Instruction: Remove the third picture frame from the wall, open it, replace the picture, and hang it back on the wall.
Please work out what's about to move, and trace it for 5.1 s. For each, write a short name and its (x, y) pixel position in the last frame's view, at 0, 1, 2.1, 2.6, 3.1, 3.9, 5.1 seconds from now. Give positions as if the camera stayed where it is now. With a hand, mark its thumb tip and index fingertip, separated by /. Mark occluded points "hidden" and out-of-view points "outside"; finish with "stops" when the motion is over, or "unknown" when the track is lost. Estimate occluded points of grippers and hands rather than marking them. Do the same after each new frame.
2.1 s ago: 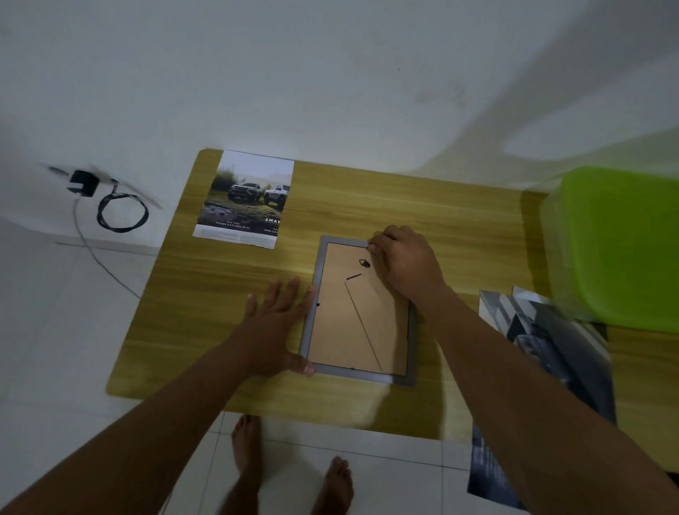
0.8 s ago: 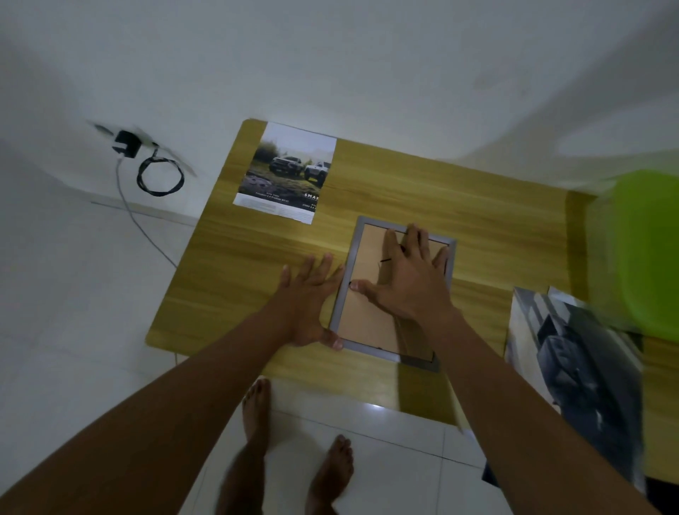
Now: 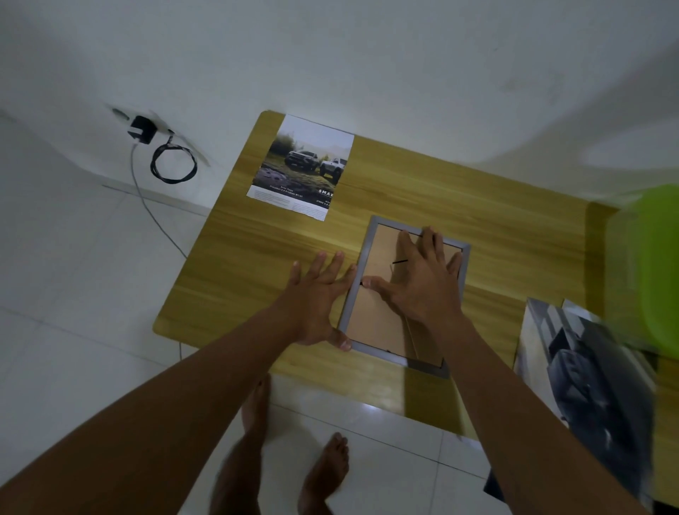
right hand: (367, 275)/(406, 230) (367, 280)/(362, 257) (364, 279)/(364, 258) (362, 279)/(360, 252) (404, 299)/(431, 282) (404, 296)/(426, 290) (427, 234)/(426, 236)

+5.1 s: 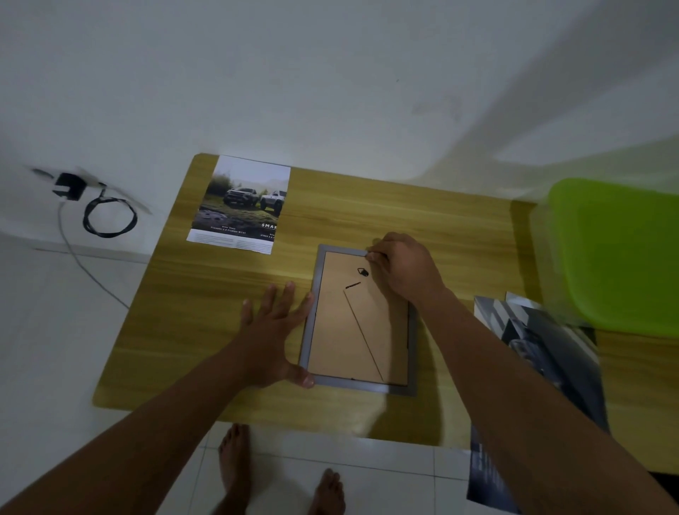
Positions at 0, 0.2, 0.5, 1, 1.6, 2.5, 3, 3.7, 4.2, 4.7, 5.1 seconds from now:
brown backing board: (360, 319) (360, 319) (360, 319) (361, 318) (400, 273) (465, 238) stops
leaf art print: hidden hidden hidden hidden (361, 323) (361, 323) (361, 323) (359, 316) (348, 306) (361, 297) (373, 312)
left hand: (316, 382)/(313, 292) (316, 382)/(313, 292) (316, 382)/(312, 291) (316, 385)/(312, 292) (315, 384)/(308, 291) (325, 384)/(313, 291) (325, 385)/(309, 288) (338, 346)/(314, 287) (338, 332)/(313, 284) (335, 295)/(340, 265) (383, 315)/(397, 284)
right hand: (372, 251)/(372, 253) (373, 250)/(373, 254) (370, 253)/(372, 253) (361, 317)/(382, 306) (402, 268)/(420, 262) (472, 250)/(472, 239) (432, 251)/(454, 232) (361, 311)/(400, 281) (355, 308)/(379, 272) (371, 282)/(400, 257) (403, 267)/(392, 278)

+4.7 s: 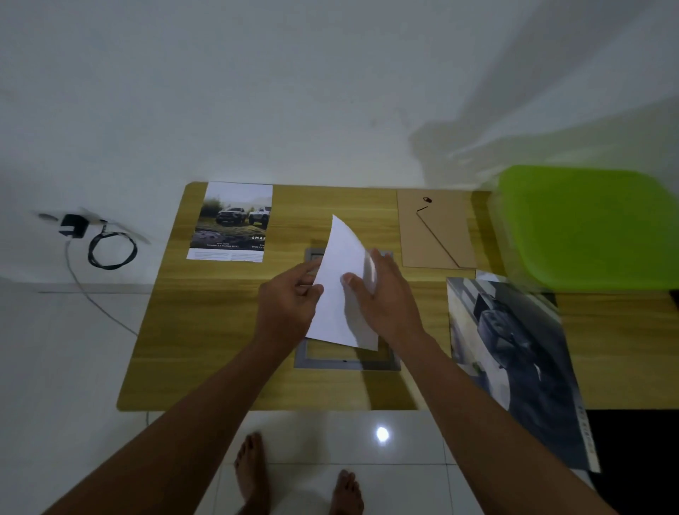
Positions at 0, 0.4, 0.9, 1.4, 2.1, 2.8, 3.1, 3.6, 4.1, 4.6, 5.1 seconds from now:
leaf art print: (345, 289) (357, 299) (401, 302) (495, 356) (494, 346) (508, 347) stops
truck picture: (231, 221) (231, 221) (231, 221) (231, 221) (231, 221) (231, 221) (235, 220) (232, 226) (219, 234) (215, 214) (225, 208)
left hand: (319, 285)/(320, 259) (359, 294)/(367, 267) (363, 304)/(340, 254) (464, 350)/(474, 315) (487, 349)/(479, 312) (254, 271)/(239, 251) (211, 236)/(207, 228) (209, 242)/(200, 219) (184, 239)/(180, 213) (181, 216)/(185, 182) (194, 190)/(190, 178)
right hand: (349, 271)/(373, 249) (371, 253)/(364, 263) (463, 262)/(456, 252) (550, 354)/(540, 318) (539, 354)/(535, 341) (306, 256)/(312, 234) (249, 241)/(258, 229) (227, 246)/(246, 215) (217, 249)/(230, 226) (152, 240)/(183, 216) (244, 225)/(235, 189)

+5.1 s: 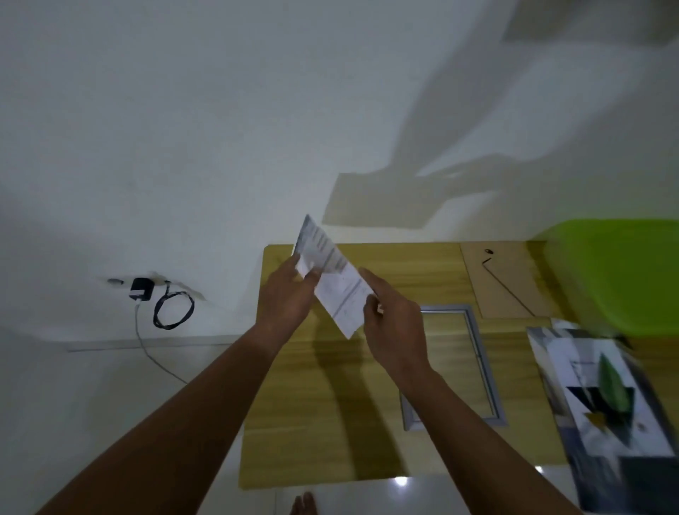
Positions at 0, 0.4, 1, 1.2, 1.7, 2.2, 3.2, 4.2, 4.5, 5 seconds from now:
brown backing board: (504, 278) (504, 278) (504, 278) (504, 278) (504, 278) (504, 278) (510, 267) (456, 361) (453, 360) (451, 354)
truck picture: (333, 276) (417, 314) (465, 363) (458, 367) (459, 369) (463, 366) (456, 365) stops
left hand: (318, 265)/(304, 251) (376, 336)/(361, 293) (424, 375)/(433, 329) (422, 376)/(413, 333) (431, 389)/(423, 344) (420, 373)/(404, 334) (398, 369)/(397, 329) stops
right hand: (374, 297)/(364, 265) (459, 359)/(466, 318) (495, 379)/(478, 355) (486, 381)/(481, 354) (466, 392)/(468, 360) (463, 375)/(465, 336) (511, 267)/(525, 265) (461, 359)/(472, 355) (456, 357)/(470, 352) (451, 353)/(468, 340)

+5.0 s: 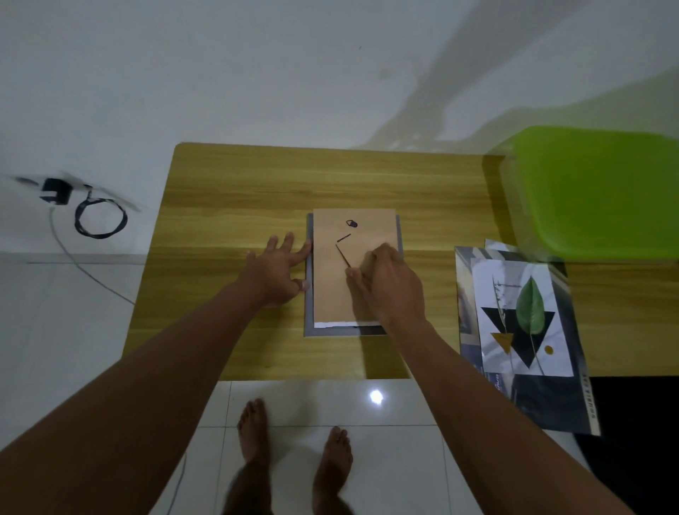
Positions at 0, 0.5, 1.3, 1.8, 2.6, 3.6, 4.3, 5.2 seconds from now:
right hand: (354, 264)/(379, 253) (355, 270)/(376, 264) (350, 290)/(364, 261) (353, 324)/(359, 262) (352, 320)/(360, 264) (315, 267)/(361, 239) (318, 268)/(361, 239) (363, 250)/(360, 223)

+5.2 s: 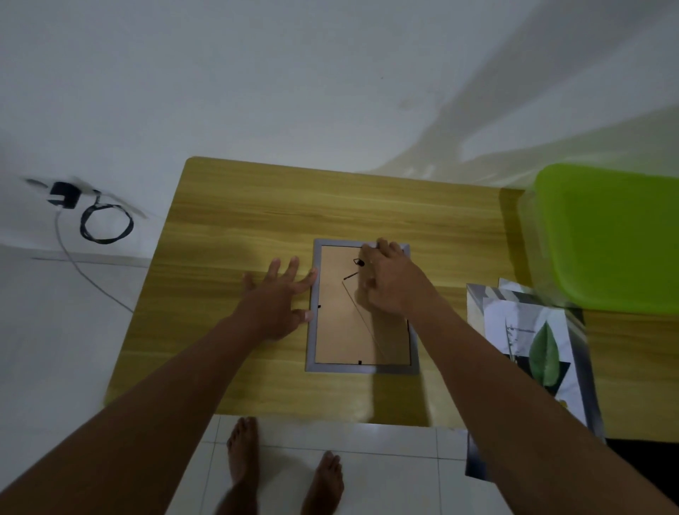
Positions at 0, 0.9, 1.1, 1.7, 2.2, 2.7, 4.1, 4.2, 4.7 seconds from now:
gray picture frame: (362, 304) (362, 304) (362, 304) (362, 304) (362, 304) (361, 306) (445, 241) (469, 242) (607, 211)
brown backing board: (362, 304) (362, 304) (362, 304) (362, 304) (362, 304) (361, 306) (447, 242) (473, 243) hidden
left hand: (312, 311)/(316, 264) (312, 309)/(316, 264) (311, 310)/(316, 264) (311, 310)/(315, 265) (311, 310)/(315, 265) (312, 316)/(307, 287) (388, 298)/(398, 184) (416, 307)/(443, 197) (457, 178)/outside
right hand: (371, 283)/(369, 253) (378, 310)/(403, 284) (380, 315)/(404, 290) (389, 333)/(406, 306) (389, 336)/(407, 307) (384, 338)/(406, 314) (453, 193)/(471, 166) (475, 155)/(492, 140) outside

